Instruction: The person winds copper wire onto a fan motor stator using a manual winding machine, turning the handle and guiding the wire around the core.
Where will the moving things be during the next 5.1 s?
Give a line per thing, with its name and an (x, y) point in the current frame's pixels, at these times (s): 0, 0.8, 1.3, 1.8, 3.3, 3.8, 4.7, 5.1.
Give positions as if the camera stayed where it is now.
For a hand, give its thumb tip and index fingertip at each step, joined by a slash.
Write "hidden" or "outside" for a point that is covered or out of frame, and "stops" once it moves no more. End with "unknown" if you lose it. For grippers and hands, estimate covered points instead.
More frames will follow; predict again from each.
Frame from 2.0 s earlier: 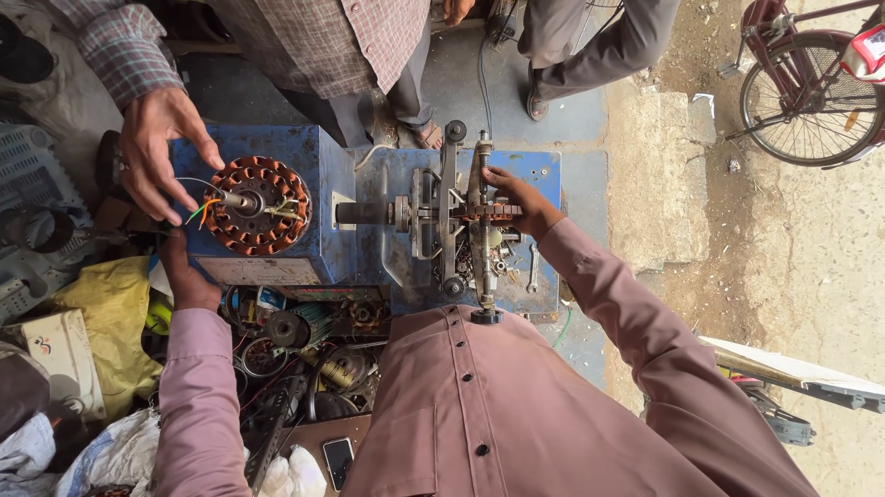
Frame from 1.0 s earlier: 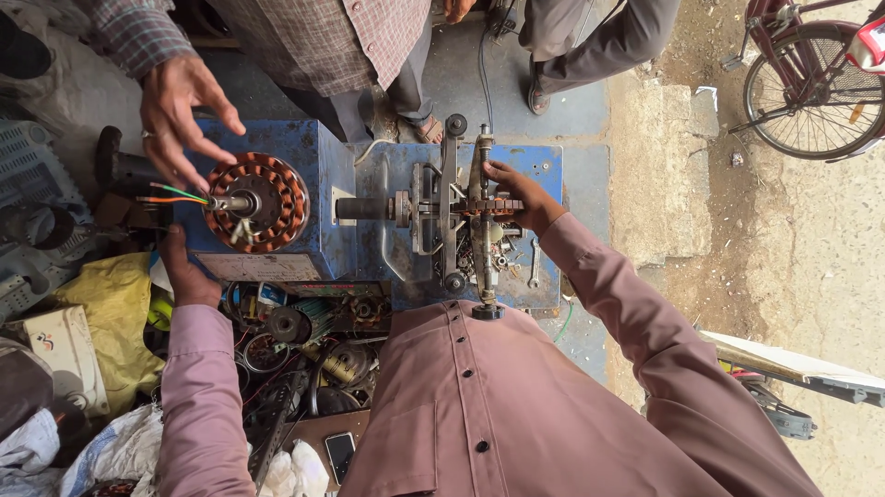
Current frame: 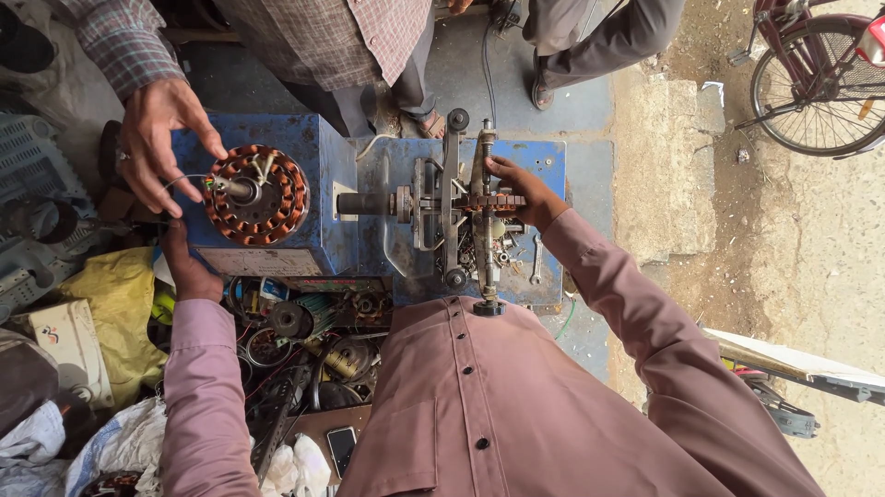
small fan stator on a steel shaft: (494, 202) (494, 202) (498, 205) (512, 201) (508, 186) (520, 193) (512, 200) (519, 201)
left hand: (174, 224)/(184, 203) (174, 226)/(178, 205) (180, 230)/(185, 219) (403, 280)/(399, 264) (497, 216)/(492, 218) (482, 217)/(480, 225) (490, 146)/(494, 160) (486, 141)/(486, 160)
right hand: (490, 159)/(483, 161) (489, 158)/(480, 160) (510, 190)/(532, 172) (496, 214)/(528, 180) (513, 194)/(512, 174) (507, 224)/(511, 203) (540, 199)/(537, 189) (549, 197)/(537, 194)

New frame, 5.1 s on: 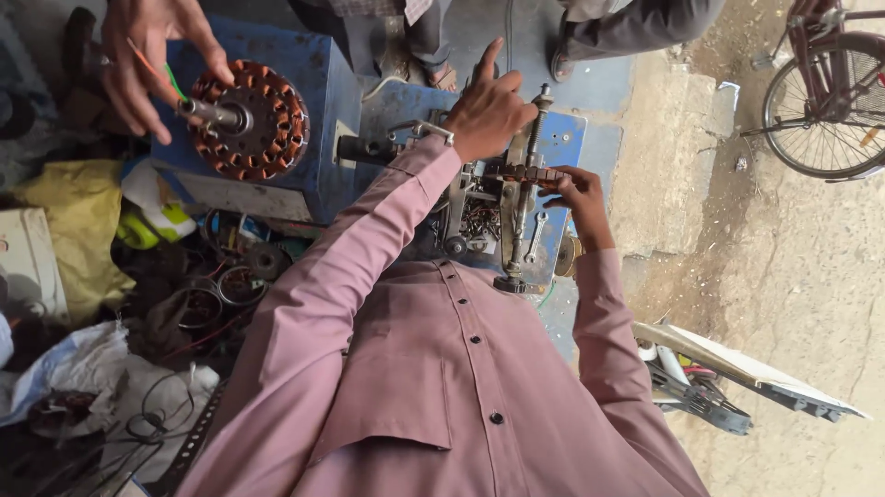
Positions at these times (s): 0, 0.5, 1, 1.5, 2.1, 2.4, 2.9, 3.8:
small fan stator on a steel shaft: (530, 175) (524, 176) (512, 171) (498, 166) (512, 168) (508, 171) (507, 173) (491, 166)
left hand: (509, 105)/(506, 126) (505, 117)/(505, 128) (505, 111)/(507, 122) (514, 116)/(514, 124) (399, 265)/(408, 235) (104, 143)/(119, 117) (126, 149)/(136, 161) (364, 254)/(371, 256)
right hand: (562, 176)/(548, 172) (534, 174)/(545, 159) (528, 168)/(512, 161) (510, 166)/(497, 164) (543, 107)/(524, 130) (524, 113)/(510, 130) (519, 118)/(512, 125) (487, 128)/(487, 124)

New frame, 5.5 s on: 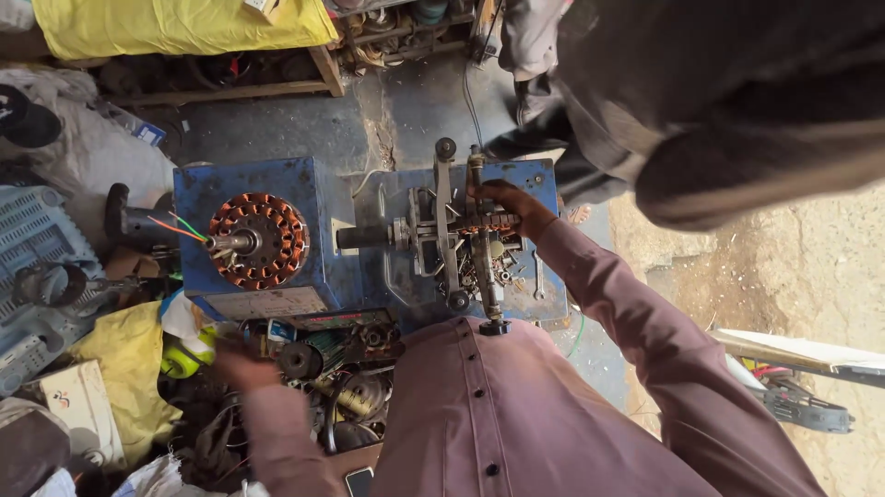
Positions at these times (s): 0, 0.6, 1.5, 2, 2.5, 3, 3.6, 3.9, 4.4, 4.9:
left hand: (223, 326)/(230, 323) (190, 268)/(197, 261) stops

